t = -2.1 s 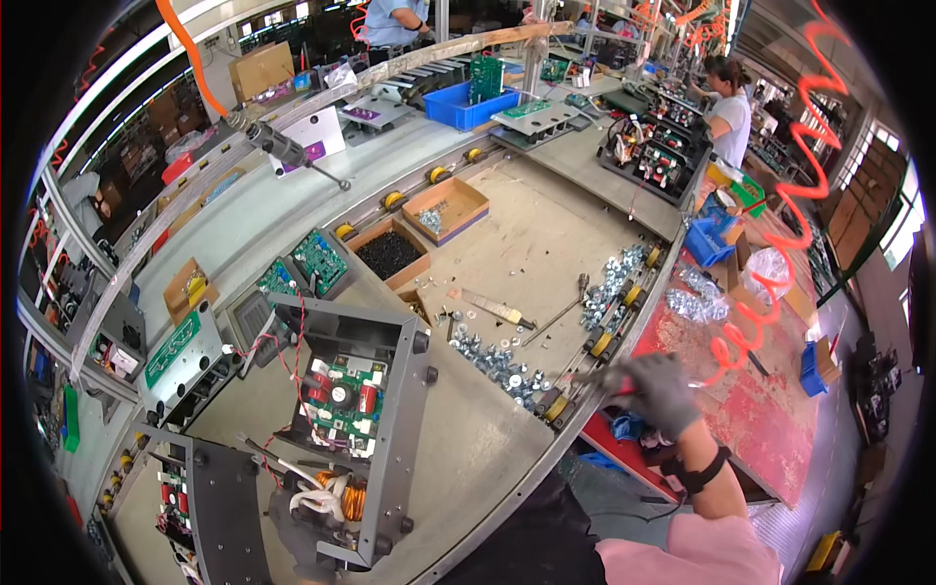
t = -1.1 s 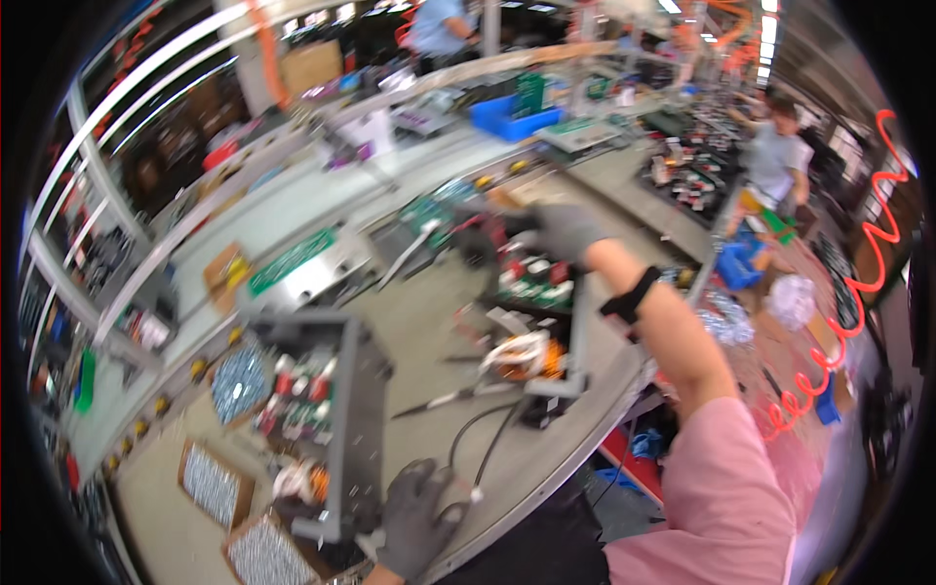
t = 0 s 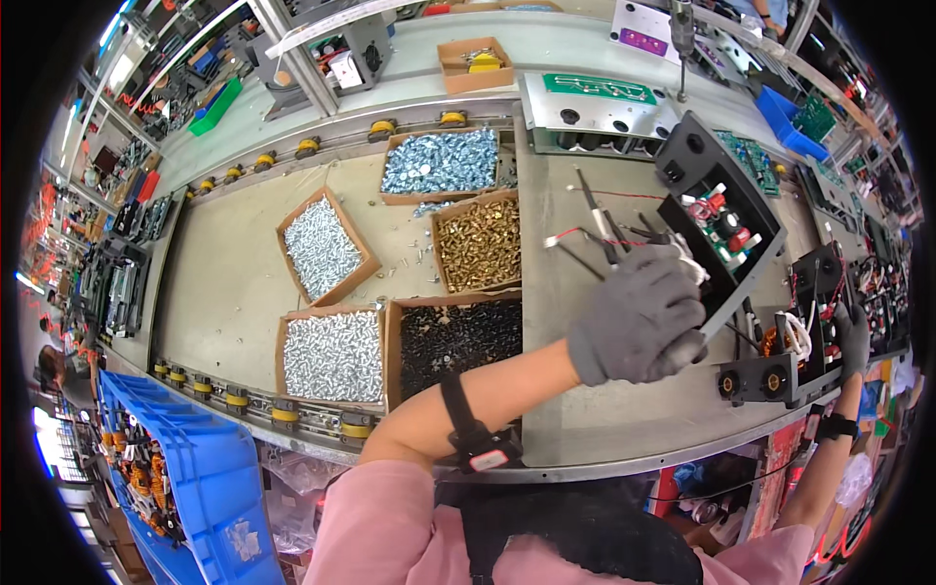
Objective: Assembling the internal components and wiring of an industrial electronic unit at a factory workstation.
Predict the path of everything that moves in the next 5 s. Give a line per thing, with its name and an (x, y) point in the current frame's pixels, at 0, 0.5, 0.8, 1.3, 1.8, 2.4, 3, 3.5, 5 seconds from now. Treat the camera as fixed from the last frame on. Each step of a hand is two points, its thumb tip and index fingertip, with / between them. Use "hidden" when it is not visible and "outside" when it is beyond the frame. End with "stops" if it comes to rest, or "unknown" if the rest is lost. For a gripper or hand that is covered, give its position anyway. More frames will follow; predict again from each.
red pneumatic screwdriver: hidden hidden hidden hidden hidden (807, 485) (832, 493) (815, 508) hidden
left hand: (693, 340)/(694, 320) (499, 233)/(488, 216) (492, 258)/(488, 246) (459, 227)/(469, 223) (464, 229)/(478, 224) (480, 251)/(487, 233) (578, 360)/(575, 384) (644, 402)/(647, 407) (624, 284)/(610, 273)
right hand: (841, 307)/(849, 307) (846, 307)/(850, 305) (845, 309)/(851, 305) (856, 360)/(865, 355) (805, 425)/(808, 425) (794, 491)/(803, 490) (757, 489)/(756, 457) (725, 493)/(754, 463) (832, 287)/(835, 292)

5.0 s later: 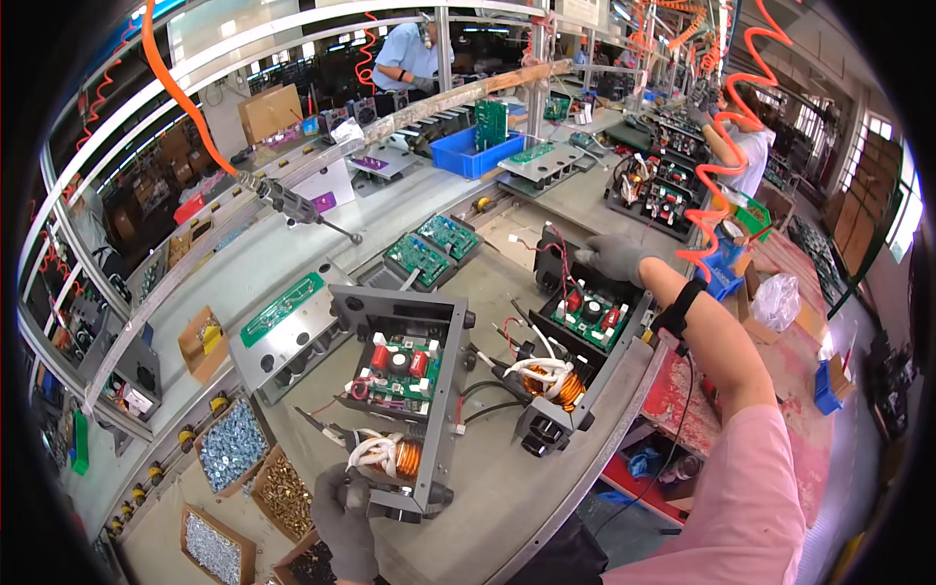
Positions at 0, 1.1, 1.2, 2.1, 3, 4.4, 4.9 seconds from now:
dark metal chassis with copper coil and circuit boards: (575, 339) (595, 320) (596, 319) (628, 353) (499, 323) stops
dark metal chassis with copper coil and circuit boards: (398, 398) (409, 392) (409, 392) (380, 423) (356, 545) (459, 466) (460, 480)
left hand: (359, 478)/(354, 472) (256, 508)/(268, 492) (254, 507)/(263, 489) (345, 402)/(356, 425) outside (390, 526)/(366, 501) (386, 551)/(370, 545)

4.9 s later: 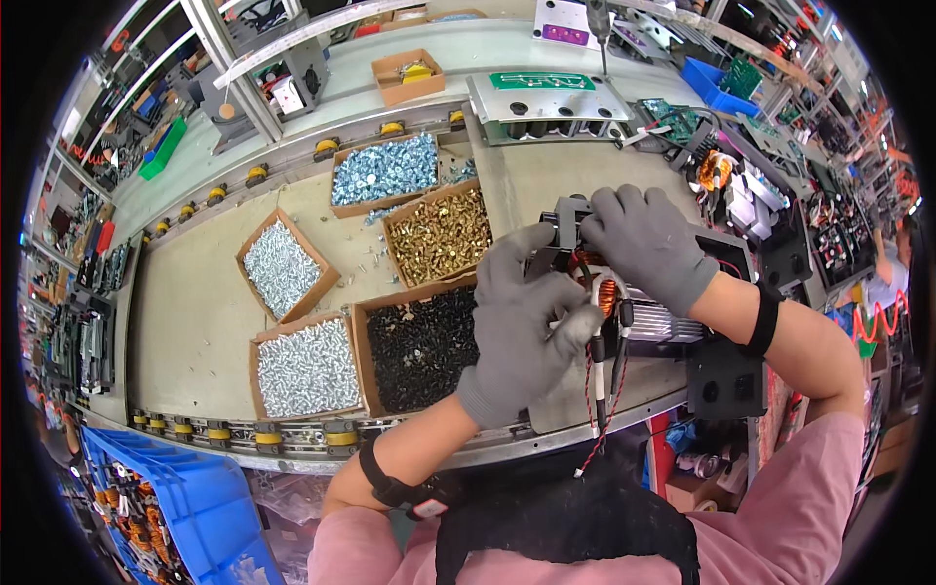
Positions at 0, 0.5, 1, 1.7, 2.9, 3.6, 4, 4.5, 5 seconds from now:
left hand: (594, 317)/(567, 307) (587, 346)/(583, 338) (578, 312)/(571, 298) (596, 270)/(593, 242) (624, 115)/(625, 109) (693, 148)/(692, 125) (702, 145)/(697, 135) (704, 156)/(704, 138) (681, 157)/(661, 141)
right hand: (608, 237)/(603, 223) (612, 234)/(605, 216) (615, 263)/(599, 235) (611, 369)/(613, 356) (791, 200)/(793, 175) (757, 179)/(754, 166) (721, 169)/(722, 169) (722, 161)/(721, 148) (728, 172)/(724, 163)

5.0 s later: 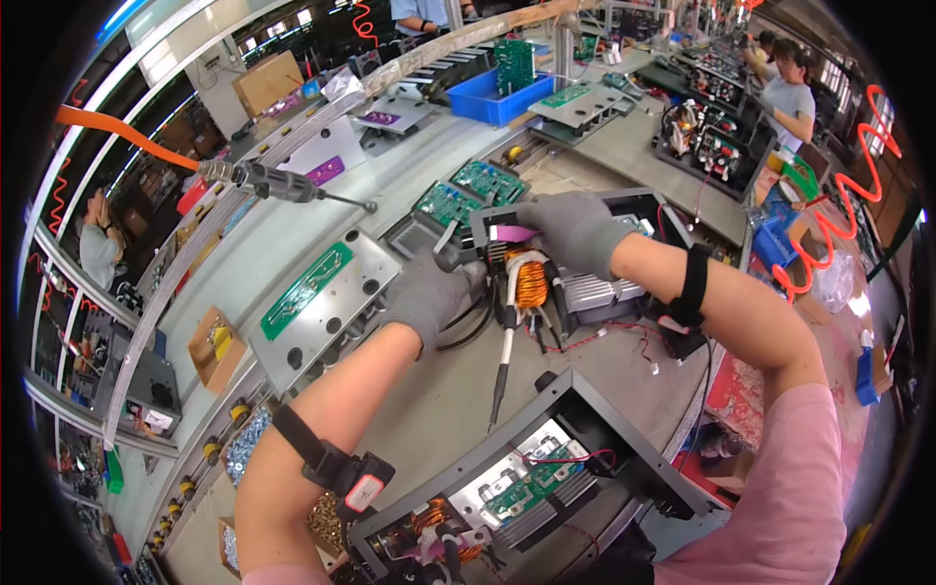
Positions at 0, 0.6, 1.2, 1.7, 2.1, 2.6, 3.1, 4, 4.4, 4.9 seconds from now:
red pneumatic screwdriver: hidden hidden hidden hidden hidden hidden (842, 384) hidden hidden outside
left hand: (472, 273)/(444, 265) (487, 277)/(481, 246) (506, 247)/(507, 225) (527, 255)/(523, 245) (390, 254)/(380, 215) (273, 507)/(273, 499) (283, 499)/(281, 489) outside/(529, 575) (499, 559)/(531, 558) (470, 555)/(516, 540)
right hand: (539, 237)/(529, 225) (557, 259)/(535, 244) (529, 309)/(518, 299) (541, 168)/(549, 176) (768, 305)/(771, 269) (782, 380)/(790, 370) (825, 361)/(810, 363) unknown

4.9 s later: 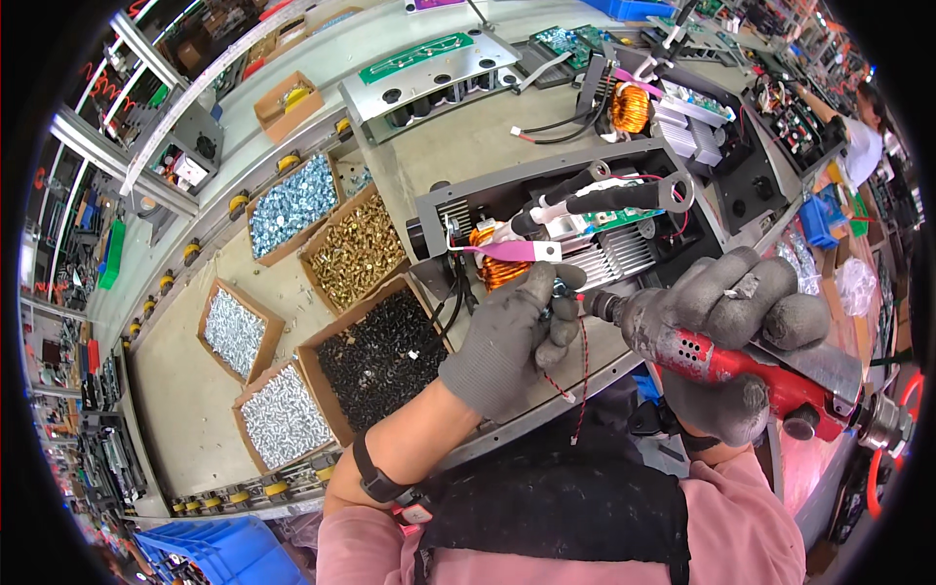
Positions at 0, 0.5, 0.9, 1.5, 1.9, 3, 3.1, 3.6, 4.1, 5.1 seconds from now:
dark metal chassis with copper coil and circuit boards: (570, 234) (570, 234) (570, 234) (570, 234) (570, 234) (581, 194) (584, 194) (583, 202) stops
red pneumatic screwdriver: (731, 363) (732, 354) (714, 286) (694, 228) (667, 151) (596, 35) (599, 37) (677, 44) (859, 202) (782, 84)
left hand: (542, 262)/(579, 281) (562, 266)/(576, 267) (519, 255)/(518, 243) (521, 238)/(519, 219) (533, 202)/(529, 199) (532, 164)/(497, 127) (534, 164)/(498, 124) (522, 178)/(484, 121) outside (672, 83)/(671, 96)
right hand: (745, 434)/(780, 327) (730, 417)/(787, 306) (687, 297)/(720, 207) (644, 216)/(661, 120) (638, 123)/(638, 56) (572, 4)/outside (554, 19)/(561, 18) (663, 14)/(663, 4) (893, 206)/(887, 168) (765, 66)/(773, 51)

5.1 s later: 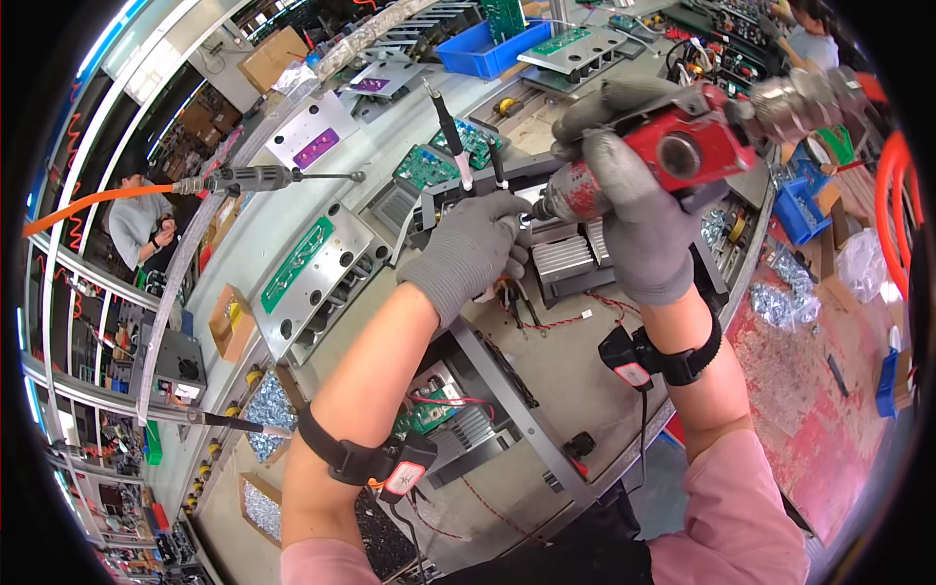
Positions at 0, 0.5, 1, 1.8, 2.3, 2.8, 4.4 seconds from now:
dark metal chassis with copper coil and circuit boards: (453, 421) (453, 421) (453, 421) (453, 421) (453, 421) (453, 421) (428, 429)
red pneumatic screwdriver: (651, 158) (583, 135) (516, 93) (508, 111) (696, 110) (778, 356) hidden
left hand: (517, 205)/(530, 213) (485, 229)/(493, 212) (512, 216)/(506, 200) (510, 205)/(504, 183) (331, 285)/(295, 170) (308, 451)/(279, 401) (452, 495)/(439, 473)
right hand: (603, 146)/(615, 87) (538, 128)/(539, 87) (473, 103)/(471, 76) (479, 73)/(483, 73) (649, 98)/(649, 54) (775, 360)/(794, 325) unknown

